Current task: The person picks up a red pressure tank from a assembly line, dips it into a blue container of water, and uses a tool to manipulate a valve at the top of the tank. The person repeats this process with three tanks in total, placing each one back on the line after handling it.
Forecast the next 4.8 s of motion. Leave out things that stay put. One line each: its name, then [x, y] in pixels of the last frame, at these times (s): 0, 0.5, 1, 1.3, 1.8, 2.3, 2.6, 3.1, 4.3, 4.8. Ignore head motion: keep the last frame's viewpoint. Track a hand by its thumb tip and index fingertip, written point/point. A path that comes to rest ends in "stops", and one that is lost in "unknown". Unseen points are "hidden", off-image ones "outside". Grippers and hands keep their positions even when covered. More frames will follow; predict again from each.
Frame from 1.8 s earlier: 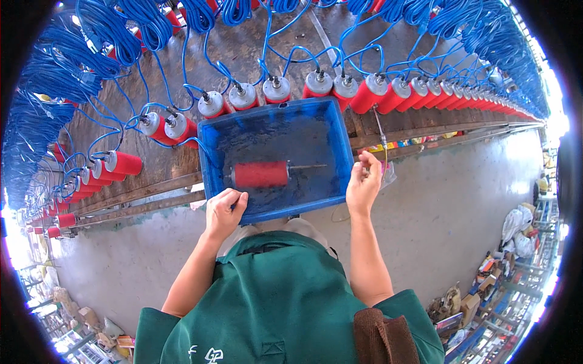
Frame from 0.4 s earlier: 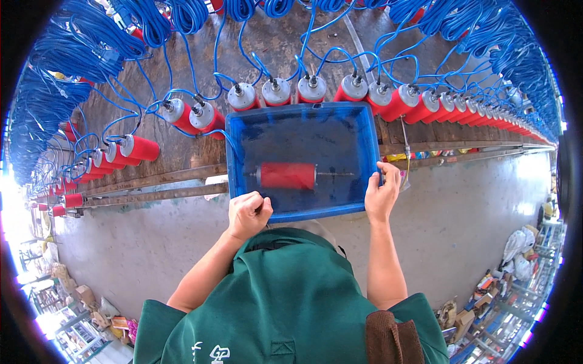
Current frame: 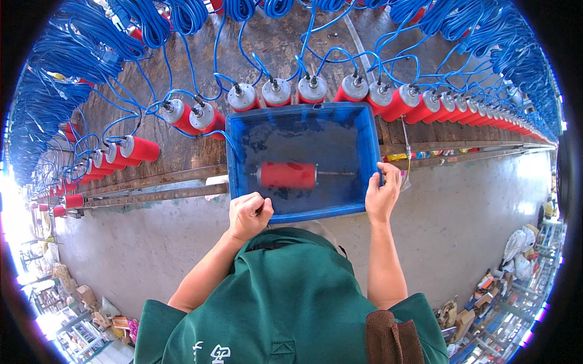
red cylindrical pressure tank: [288, 176] [288, 176] [288, 176] [288, 176] [288, 176] [290, 175] [289, 174] [279, 168] [229, 181] [230, 181]
thin metal valve tool: [336, 174] [336, 174] [336, 174] [336, 174] [336, 174] [335, 173] [336, 171] [329, 177] [286, 180] [284, 175]
left hand: [268, 200]/[257, 212] [269, 200]/[257, 212] [268, 200]/[257, 211] [269, 200]/[257, 211] [277, 198]/[272, 196] [283, 186]/[297, 159] [282, 187]/[302, 156] [260, 183]/[297, 155] [226, 200]/[247, 164] [227, 200]/[246, 163]
right hand: [378, 174]/[380, 165] [377, 173]/[380, 165] [377, 173]/[379, 165] [377, 173]/[379, 165] [377, 174]/[379, 165] [375, 173]/[377, 164] [372, 172]/[376, 163] [371, 171]/[376, 162] [293, 189]/[289, 164] [299, 170]/[297, 186]

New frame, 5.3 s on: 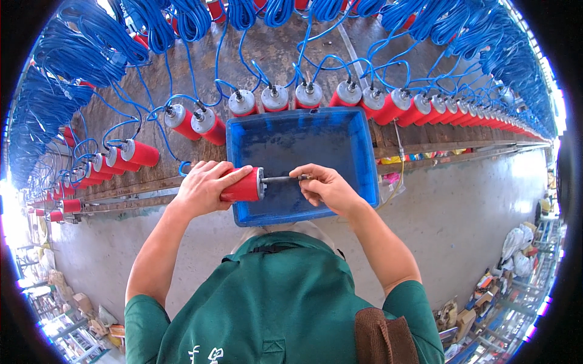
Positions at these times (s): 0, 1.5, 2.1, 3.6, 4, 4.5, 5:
red cylindrical pressure tank: [233, 184] [234, 185] [234, 185] [225, 183] [225, 185] [142, 163] [149, 148]
thin metal valve tool: [286, 178] [282, 181] [279, 183] hidden hidden [346, 182] [373, 199]
left hand: [227, 204]/[248, 167] [231, 203]/[252, 167] [231, 202]/[253, 168] [222, 193]/[190, 162] [214, 183]/[220, 168] [163, 150]/[145, 147] [170, 137]/[145, 137]
right hand: [303, 181]/[292, 178] [298, 188]/[289, 176] [277, 185]/[285, 182] [257, 197]/[264, 173] [255, 201]/[268, 175] [323, 182]/[326, 171] [353, 199]/[356, 190]

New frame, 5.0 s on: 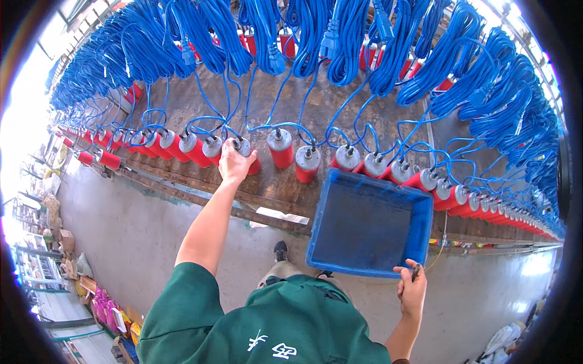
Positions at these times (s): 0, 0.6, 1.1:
red cylindrical pressure tank: [245, 157] [260, 159] [260, 159]
thin metal valve tool: [415, 272] [445, 255] [446, 224]
left hand: [257, 152]/[230, 139] [238, 179]/[225, 159] [177, 298]/[181, 299]
right hand: [405, 268]/[408, 261] [442, 258]/[447, 254] [451, 229]/[455, 220]

